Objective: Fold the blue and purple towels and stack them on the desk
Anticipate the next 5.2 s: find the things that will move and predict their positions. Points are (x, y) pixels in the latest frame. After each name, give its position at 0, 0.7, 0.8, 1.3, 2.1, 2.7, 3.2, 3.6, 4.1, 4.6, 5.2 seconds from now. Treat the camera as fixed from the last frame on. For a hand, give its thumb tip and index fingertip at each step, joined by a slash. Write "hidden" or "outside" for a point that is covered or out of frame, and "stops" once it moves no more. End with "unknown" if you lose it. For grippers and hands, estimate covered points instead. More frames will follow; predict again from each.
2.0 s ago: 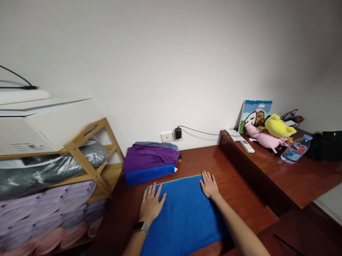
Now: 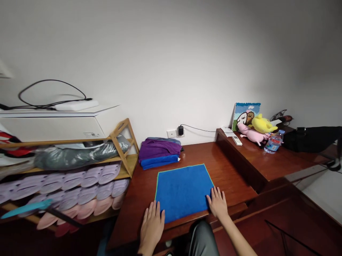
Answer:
left hand: (163, 211)/(160, 200) (162, 202)/(158, 191) (162, 201)/(158, 191) (175, 179)/(174, 172) (168, 188)/(167, 180) (174, 196)/(174, 187) (184, 203)/(185, 192) (164, 212)/(163, 199) (182, 183)/(184, 175) (159, 185)/(156, 177) (176, 181)/(175, 174)
right hand: (207, 194)/(210, 187) (204, 186)/(207, 179) (205, 186)/(208, 179) (184, 174)/(186, 168) (192, 181)/(192, 174) (190, 190)/(189, 182) (188, 197)/(188, 187) (207, 197)/(209, 188) (184, 178)/(183, 172) (196, 174)/(198, 168) (195, 174)/(196, 168)

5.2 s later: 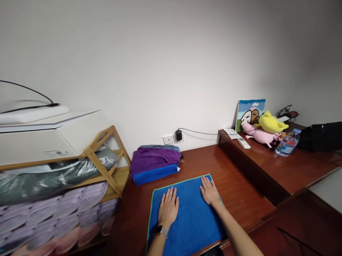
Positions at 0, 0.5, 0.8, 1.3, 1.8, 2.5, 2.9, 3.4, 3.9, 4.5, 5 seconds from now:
left hand: (177, 198)/(176, 188) (162, 200)/(161, 191) (161, 202)/(160, 191) (162, 202)/(160, 191) (161, 201)/(159, 191) (168, 220)/(164, 206) (166, 232)/(167, 215) (166, 234)/(166, 217) (168, 202)/(166, 192) (167, 200)/(162, 191) (165, 201)/(162, 191)
right hand: (200, 187)/(200, 179) (177, 191)/(179, 182) (191, 185)/(192, 177) (180, 199)/(180, 188) (207, 191)/(209, 182) (218, 202)/(220, 192) (168, 230)/(170, 212) (222, 210)/(224, 198) (170, 197)/(171, 186) (203, 182)/(205, 174) (187, 190)/(187, 181)

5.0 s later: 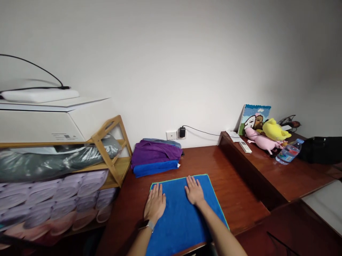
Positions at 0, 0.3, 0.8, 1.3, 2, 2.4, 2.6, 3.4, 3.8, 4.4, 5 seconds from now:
small blue towel with green trim: (183, 210) (183, 210) (183, 210) (183, 210) (183, 209) (184, 206) (201, 201) (270, 177) (273, 178) stops
left hand: (163, 194)/(161, 185) (164, 194)/(161, 184) (163, 194)/(161, 184) (172, 201)/(173, 190) (156, 187)/(153, 190) (161, 178)/(160, 181) (176, 175)/(173, 175) (210, 179)/(209, 180) (143, 210)/(142, 203) (134, 213)/(136, 205) (133, 215)/(136, 205)
right hand: (186, 186)/(187, 177) (204, 181)/(206, 173) (185, 189)/(185, 180) (181, 197)/(181, 186) (209, 177)/(208, 177) (209, 173)/(208, 179) (240, 179)/(235, 181) (297, 186)/(293, 184) (211, 215)/(207, 217) (146, 180)/(145, 179) (141, 173)/(141, 175)

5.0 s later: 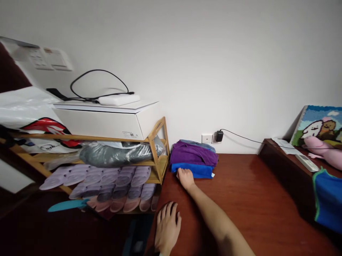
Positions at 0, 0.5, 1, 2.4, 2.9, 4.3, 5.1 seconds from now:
long royal blue towel: (193, 171) (182, 188) outside hidden (226, 229) (223, 220) (223, 220)
right hand: (180, 171)/(180, 173) (195, 136)/(195, 133) (266, 133)/(254, 123) unknown

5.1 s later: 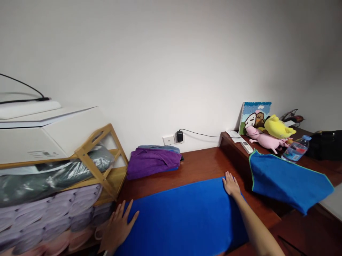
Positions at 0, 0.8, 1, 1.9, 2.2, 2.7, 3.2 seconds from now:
right hand: (223, 178)/(226, 172) (173, 198)/(174, 187) (210, 184)/(213, 176) (169, 219)/(171, 205) (229, 200)/(230, 190) (192, 231)/(190, 213) (219, 218)/(216, 206)

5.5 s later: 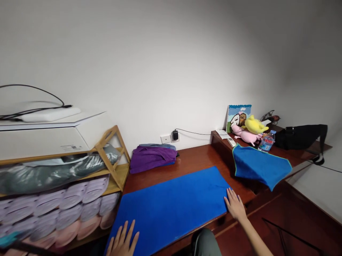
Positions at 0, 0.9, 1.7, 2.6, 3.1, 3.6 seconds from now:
long royal blue towel: (174, 207) (174, 207) (174, 207) (174, 207) (181, 198) (181, 200)
right hand: (225, 198)/(226, 190) (206, 173)/(208, 168) (166, 190)/(169, 181) (214, 171)/(216, 167) (216, 166)/(217, 168) (218, 166)/(216, 167)

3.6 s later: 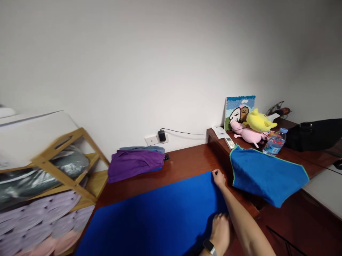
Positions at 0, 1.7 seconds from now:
long royal blue towel: (166, 217) outside
left hand: (234, 226)/(237, 222) outside
right hand: (214, 171)/(212, 172) (79, 227)/(89, 224)

